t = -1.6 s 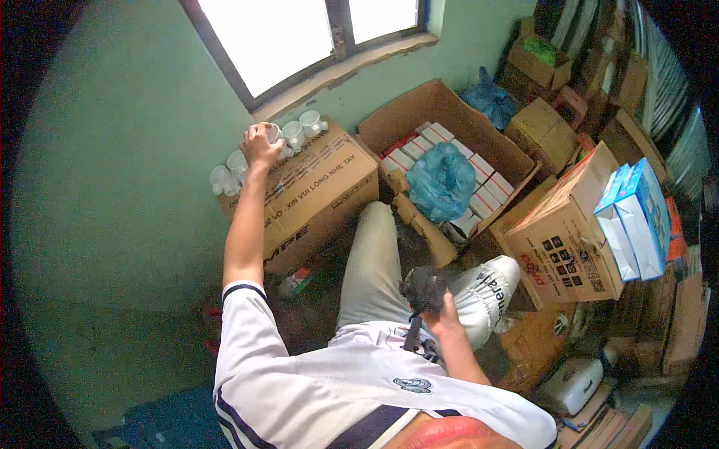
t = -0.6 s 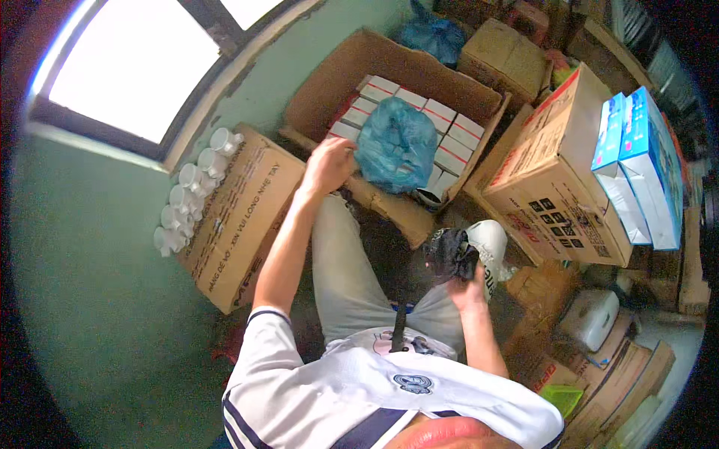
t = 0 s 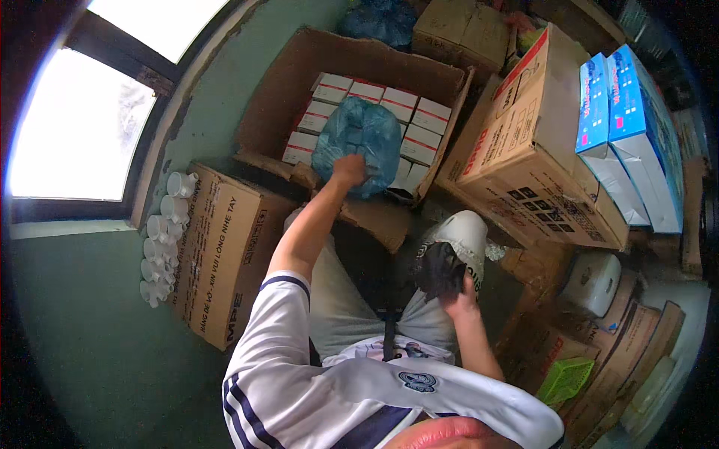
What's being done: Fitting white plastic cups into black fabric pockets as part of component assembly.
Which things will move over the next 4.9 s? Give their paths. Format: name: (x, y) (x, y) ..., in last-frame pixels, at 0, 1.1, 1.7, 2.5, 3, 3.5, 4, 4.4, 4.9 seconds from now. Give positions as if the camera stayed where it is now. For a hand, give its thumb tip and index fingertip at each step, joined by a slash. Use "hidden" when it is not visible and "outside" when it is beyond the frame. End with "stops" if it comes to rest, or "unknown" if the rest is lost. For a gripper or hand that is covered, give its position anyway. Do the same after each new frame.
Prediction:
black fabric cloth: (439, 269) (408, 278) (428, 291) (417, 200) (379, 216) (329, 206) (413, 251) (374, 218) (347, 207)
white plastic cup: hidden (368, 243) (435, 238) (424, 240) (411, 240) (416, 223) (406, 235) (396, 247) (396, 235)
left hand: (365, 172)/(361, 168) (333, 236)/(369, 220) (414, 296)/(411, 242) (402, 194)/(406, 186) (404, 231)/(394, 208) (352, 231)/(341, 172) (417, 272)/(432, 236) (375, 201)/(392, 189) (354, 216)/(379, 191)
right hand: (462, 263)/(441, 251) (423, 265)/(411, 241) (453, 277)/(453, 258) (422, 267)/(436, 261) (425, 263)/(430, 246) (426, 244)/(410, 248) (416, 256)/(402, 263) (408, 277)/(398, 273) (399, 266)/(386, 275)

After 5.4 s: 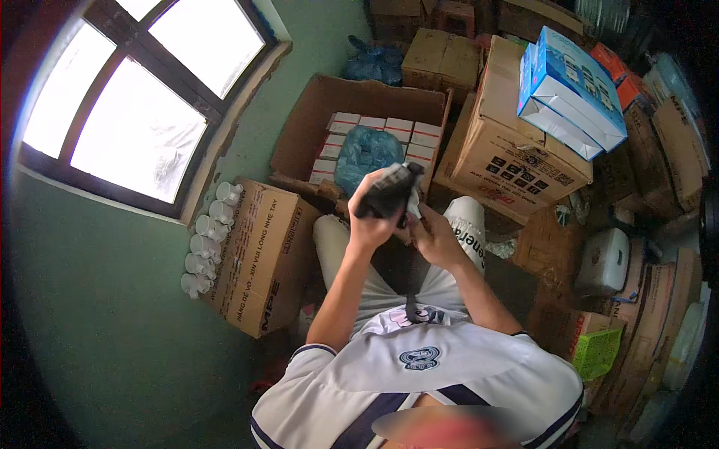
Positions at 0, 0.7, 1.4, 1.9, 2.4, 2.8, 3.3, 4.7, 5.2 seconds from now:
black fabric cloth: (388, 194) (400, 205) (381, 177) (413, 191) (398, 221) (384, 242) (389, 279) (453, 242) (462, 228)
white plastic cup: (412, 202) (419, 210) (426, 219) (444, 201) (443, 232) (409, 257) (383, 262) (214, 210) (215, 208)
left hand: (398, 201)/(394, 173) (416, 223)/(413, 200) (395, 188)/(393, 173) (425, 193)/(421, 196) (416, 234)/(414, 225) (391, 244)/(374, 235) (369, 282)/(364, 260) (221, 214)/(208, 218) (328, 164)/(325, 160)
right hand: (407, 217)/(405, 211) (429, 186)/(418, 172) (430, 197)/(420, 204) (455, 183)/(451, 199) (458, 205)/(449, 215) (407, 235)/(397, 248) (385, 235)/(380, 245) (491, 215)/(476, 217) (496, 230)/(478, 217)

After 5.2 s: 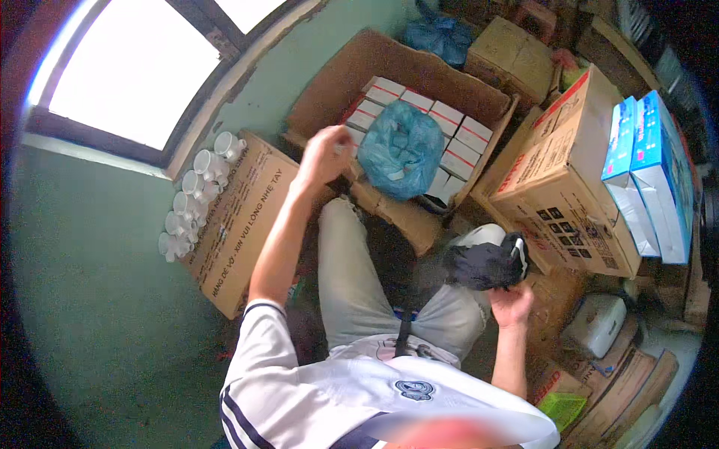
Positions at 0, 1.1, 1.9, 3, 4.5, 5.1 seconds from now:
black fabric cloth: (485, 264) (485, 257) (458, 247) (441, 277) (409, 238) (410, 249)
white plastic cup: hidden (372, 145) hidden (421, 221) (423, 241) (428, 240)
left hand: (352, 143)/(349, 136) (361, 135)/(367, 141) (435, 262)/(463, 239) (398, 233)/(410, 189) (428, 242)/(428, 212) (411, 216)/(429, 229)
right hand: (520, 281)/(506, 257) (496, 284)/(497, 255) (471, 235)/(462, 210) (440, 276)/(450, 239) (424, 274)/(427, 258) (440, 258)/(423, 274)

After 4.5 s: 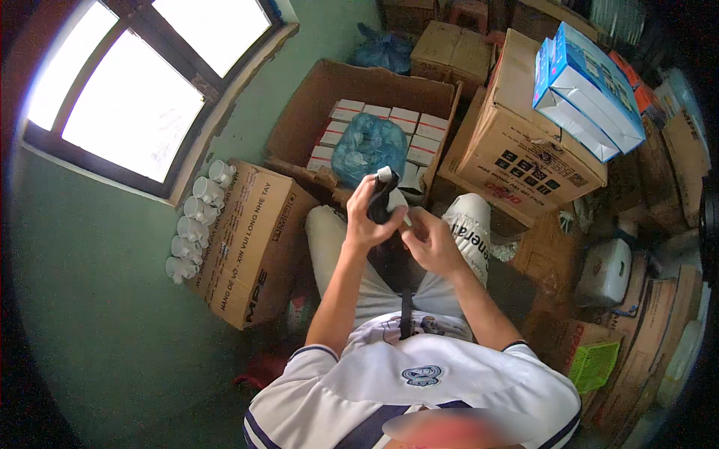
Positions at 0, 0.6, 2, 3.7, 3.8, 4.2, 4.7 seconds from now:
black fabric cloth: (382, 200) (388, 217) (383, 196) (356, 228) (348, 228) (364, 229) (375, 210)
white plastic cup: (397, 204) (402, 206) (386, 210) (358, 260) (351, 261) (380, 214) (335, 220)
left hand: (399, 202)/(391, 174) (381, 187)/(402, 198) (373, 170)/(394, 183) (341, 209)/(350, 221) (331, 204)/(349, 217) (334, 210)/(364, 206) (362, 226)/(335, 207)
right hand: (404, 232)/(404, 220) (417, 218)/(406, 238) (391, 226)/(389, 233) (372, 266)/(385, 294) (372, 268)/(385, 296) (380, 235)/(379, 240) (355, 240)/(364, 228)

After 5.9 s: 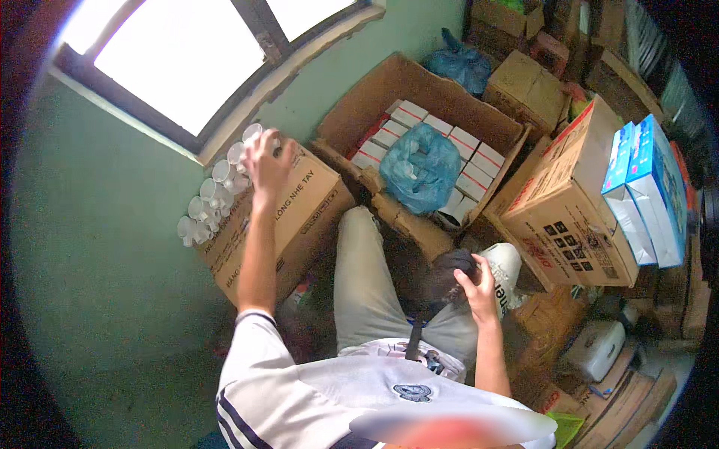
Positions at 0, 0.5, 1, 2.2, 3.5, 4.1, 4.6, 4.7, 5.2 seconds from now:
black fabric cloth: (449, 275) (446, 234) (434, 238) (445, 249) (446, 256) (465, 251) (478, 260) (477, 259) (475, 247)
left hand: (293, 147)/(278, 131) (409, 237)/(412, 229) (390, 214)/(399, 216) (432, 242)/(428, 233) (427, 256)/(428, 247) (432, 193)/(431, 184) (414, 182)/(406, 178) (415, 182)/(407, 178) (395, 164)/(401, 165)
right hand: (456, 272)/(467, 255) (460, 249)/(475, 227) (473, 249)/(474, 248) (488, 247)/(486, 236) (460, 244)/(473, 234) (458, 241)/(458, 233) (481, 249)/(472, 245) (483, 248)/(473, 245) (484, 243)/(490, 232)

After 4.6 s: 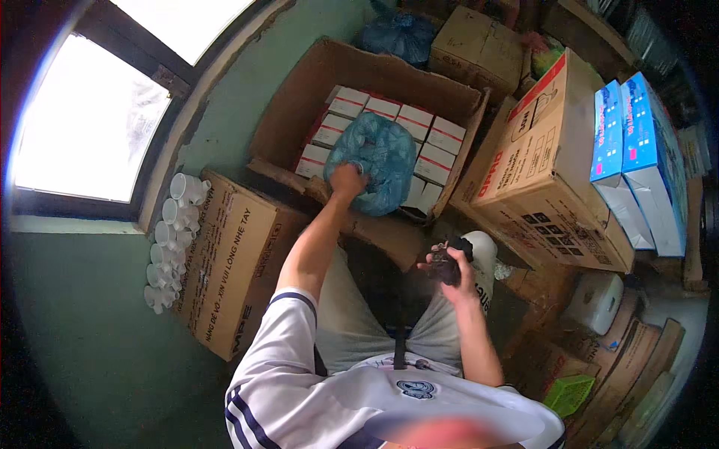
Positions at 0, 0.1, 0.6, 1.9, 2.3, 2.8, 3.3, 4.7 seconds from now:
black fabric cloth: (449, 262) (448, 261) (442, 253) (429, 295) (418, 308) (421, 323) (413, 306) (409, 309)
white plastic cup: hidden hidden (346, 175) (417, 260) (410, 279) (392, 302) (382, 302) (378, 298)
left hand: (366, 178)/(356, 176) (367, 177)/(358, 175) (335, 173)/(343, 170) (409, 273)/(412, 241) (383, 272)/(416, 243) (424, 330)/(395, 262) (416, 331)/(385, 286) (351, 318)/(398, 267)
right hand: (451, 250)/(440, 246) (453, 248)/(441, 245) (452, 250)/(457, 232) (423, 288)/(460, 253) (409, 302)/(435, 278) (397, 322)/(426, 295) (417, 273)/(403, 264) (424, 278)/(412, 262)

